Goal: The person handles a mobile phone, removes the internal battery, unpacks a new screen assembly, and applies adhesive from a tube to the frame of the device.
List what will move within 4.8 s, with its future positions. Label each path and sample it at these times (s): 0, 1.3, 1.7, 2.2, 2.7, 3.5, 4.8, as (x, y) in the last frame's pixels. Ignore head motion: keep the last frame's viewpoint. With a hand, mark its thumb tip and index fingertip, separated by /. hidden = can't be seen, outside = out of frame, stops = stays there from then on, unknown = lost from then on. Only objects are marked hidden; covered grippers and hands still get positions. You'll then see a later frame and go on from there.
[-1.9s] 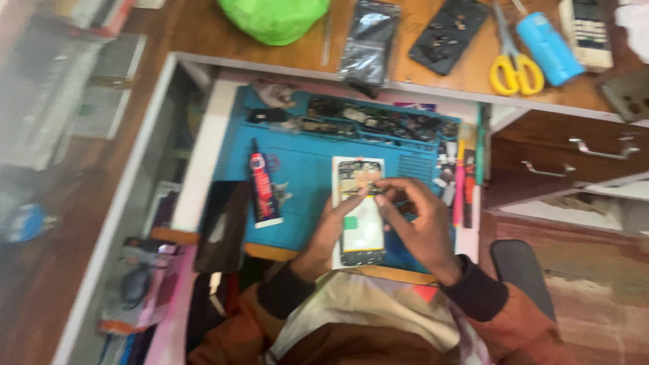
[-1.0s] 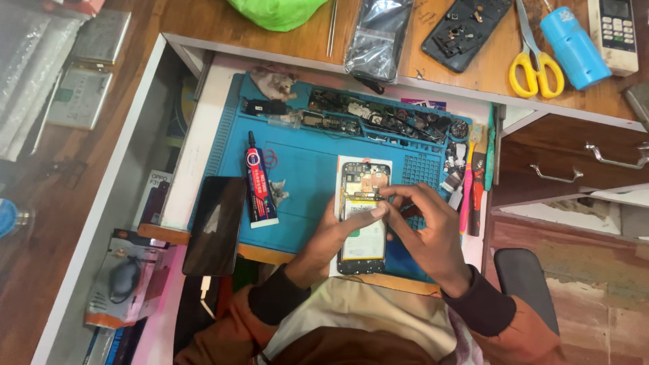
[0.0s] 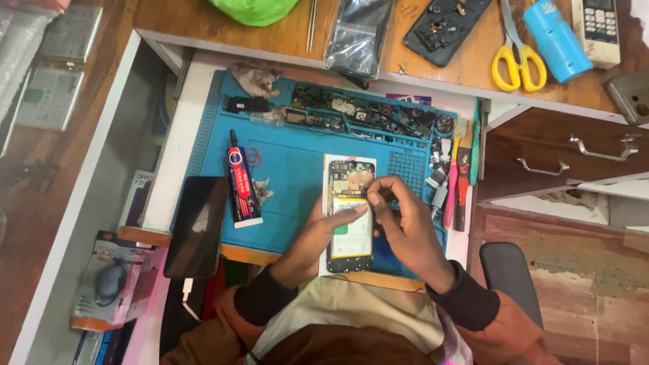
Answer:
opened phone chassis: (351, 216) (339, 206) (339, 206) (343, 205) (338, 201) (332, 196) (340, 201)
white phone battery with yellow edges: (351, 228) hidden hidden hidden hidden (352, 222) (375, 199)
white and orange MOVIQ packet: (347, 214) (327, 206) (331, 205) (336, 203) (353, 186) (326, 190) (333, 196)
left hand: (363, 206)/(369, 188) (335, 184)/(325, 148) (337, 178)/(328, 147) (345, 186)/(331, 147) (376, 182)/(340, 144) (309, 158)/(340, 156) (289, 159)/(354, 153)
right hand: (371, 198)/(369, 196) (350, 232)/(347, 186) (348, 235)/(346, 182) (354, 226)/(356, 174) (380, 194)/(353, 185) (346, 197)/(344, 193) (391, 181)/(395, 154)

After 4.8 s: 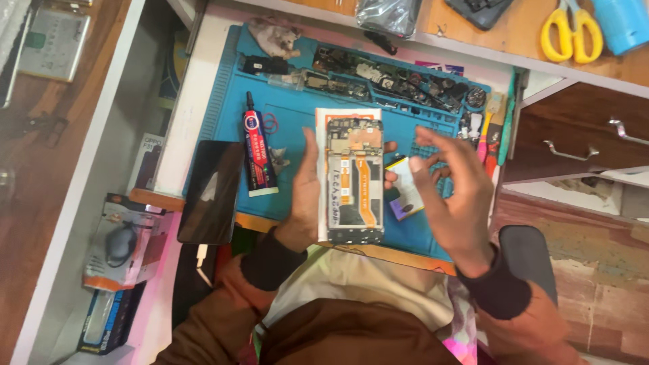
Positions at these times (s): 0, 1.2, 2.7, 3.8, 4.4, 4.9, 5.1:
opened phone chassis: (355, 180) (362, 191) (320, 157) (409, 147) (399, 147) (384, 145) (384, 145)
new screen assembly with orange flex cable: hidden hidden hidden (341, 179) (353, 187) stops
white and orange MOVIQ packet: (348, 174) (359, 184) (312, 176) (329, 171) (346, 177) (350, 181) (351, 181)
left hand: (302, 129)/(376, 127) (342, 150)/(373, 150) (279, 146)/(330, 115) (293, 141)/(348, 123) (335, 148)/(375, 145) (342, 152)/(370, 149) (342, 152)/(370, 150)
right hand: (415, 163)/(422, 133) (369, 179)/(366, 162) (327, 211)/(368, 143) (408, 189)/(446, 133) (413, 162)/(424, 136) (363, 145)/(358, 129) (365, 146)/(363, 132)

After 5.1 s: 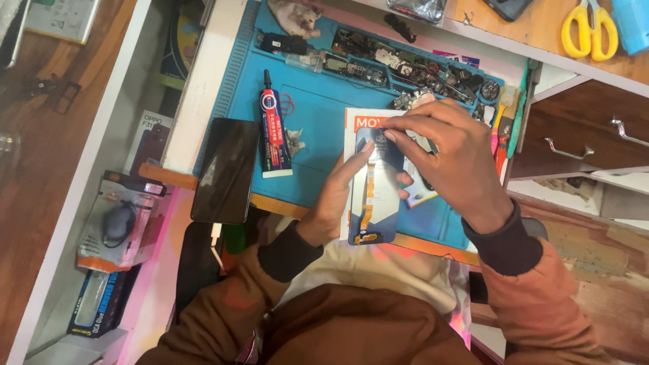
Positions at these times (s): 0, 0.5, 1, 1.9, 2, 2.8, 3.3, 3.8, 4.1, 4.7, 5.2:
new screen assembly with orange flex cable: (375, 186) (373, 187) (367, 187) (372, 185) (368, 181) (375, 161) (409, 131) (430, 122) (430, 114) (364, 141) (347, 157)
white and orange MOVIQ packet: (371, 174) (369, 175) (363, 176) (368, 174) (364, 171) (358, 157) (337, 154) (339, 158) stops
left hand: (365, 144)/(393, 143) (361, 145)/(388, 143) (358, 142)/(400, 144) (348, 139)/(392, 140) (340, 133)/(393, 138) (341, 126)/(364, 121) (333, 127)/(311, 91) (340, 144)/(350, 101) (385, 181)/(387, 136) (338, 197)/(329, 188) (344, 202)/(325, 152)
right hand: (392, 139)/(392, 124) (383, 134)/(390, 121) (572, 98)/(567, 95) (533, 140)/(553, 128) (441, 185)/(450, 151) (386, 177)/(384, 156) (413, 149)/(420, 125) (438, 148)/(443, 119) (423, 142)/(440, 118) (372, 153)/(377, 133) (350, 176)/(368, 161)

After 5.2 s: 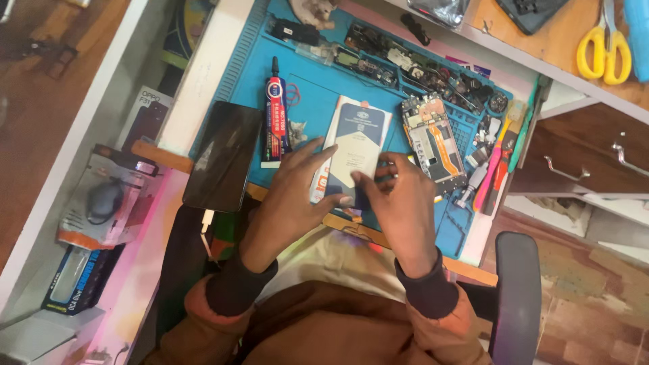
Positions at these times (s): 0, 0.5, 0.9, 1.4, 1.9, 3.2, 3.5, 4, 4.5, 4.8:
new screen assembly with orange flex cable: (355, 155) (361, 133) (354, 135) (353, 136) (355, 142) (353, 140) (357, 141) (355, 148) (350, 142) (346, 143)
white and orange MOVIQ packet: (352, 154) (359, 134) (352, 138) stops
left hand: (346, 200)/(332, 147) (347, 182)/(347, 150) (350, 213)/(332, 201) (355, 229)/(348, 216) (348, 231)/(353, 214) (348, 229)/(350, 237) (350, 231)/(352, 237) (346, 229)/(344, 233) (346, 222)/(348, 225) (340, 218)/(340, 223)
right hand: (355, 175)/(376, 161) (374, 141)/(393, 127) (364, 168)/(379, 137) (364, 204)/(352, 190) (358, 220)/(356, 202) (367, 173)/(370, 167) (405, 172)/(411, 164) (612, 159)/(608, 165) (506, 168)/(505, 155) (356, 207)/(350, 191)

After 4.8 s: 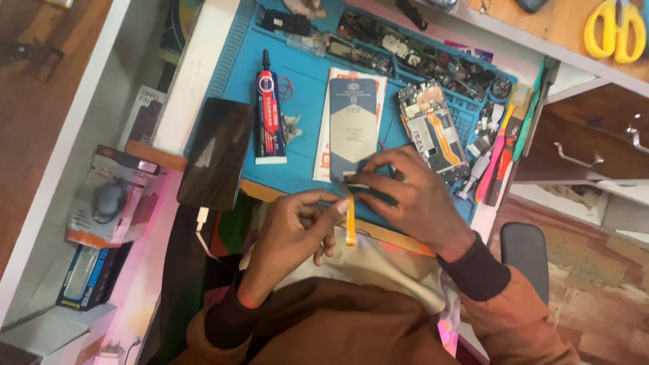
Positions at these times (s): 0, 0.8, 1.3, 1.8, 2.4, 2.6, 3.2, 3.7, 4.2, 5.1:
left hand: (347, 206)/(348, 211) (351, 160)/(370, 132) (353, 161)/(359, 113) (348, 160)/(360, 118) (348, 160)/(360, 123) (349, 160)/(361, 121) (341, 156)/(357, 118) (361, 171)/(327, 80) (352, 176)/(333, 83) (343, 160)/(340, 93)
right hand: (363, 196)/(357, 179) (358, 189)/(361, 178) (361, 182)/(361, 169) (356, 180)/(361, 170) (355, 179)/(360, 169) (356, 179)/(360, 170) (356, 177)/(362, 168) (360, 175)/(373, 152) (369, 166)/(382, 133) (351, 169)/(373, 124)

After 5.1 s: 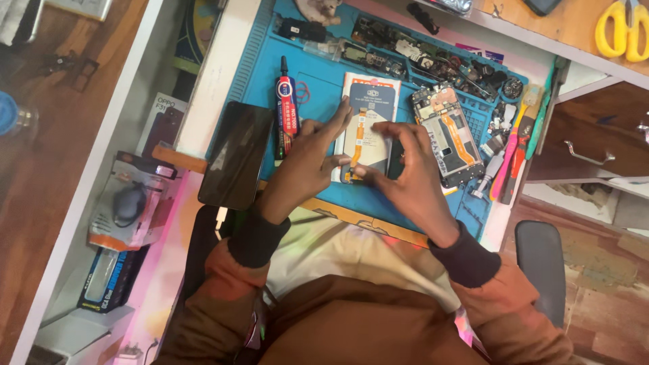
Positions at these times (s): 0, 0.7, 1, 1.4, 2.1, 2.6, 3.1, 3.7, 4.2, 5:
opened phone chassis: (447, 135) (447, 135) (447, 135) (447, 135) (447, 135) (447, 135) (447, 135) (444, 133) (438, 155) (436, 195)
left hand: (348, 163)/(345, 98) (344, 161)/(348, 104) (349, 165)/(345, 101) (350, 175)/(344, 103) (352, 173)/(348, 102) (351, 177)/(347, 97) (346, 183)/(346, 103) (382, 173)/(383, 112) (393, 123)/(407, 105) (410, 141)/(420, 116)
right hand: (357, 172)/(378, 128) (347, 176)/(375, 125) (363, 171)/(379, 120) (365, 174)/(378, 120) (360, 178)/(374, 124) (368, 167)/(383, 121) (369, 176)/(380, 132) (426, 160)/(481, 105) (424, 186)/(484, 129) (450, 148)/(431, 144)

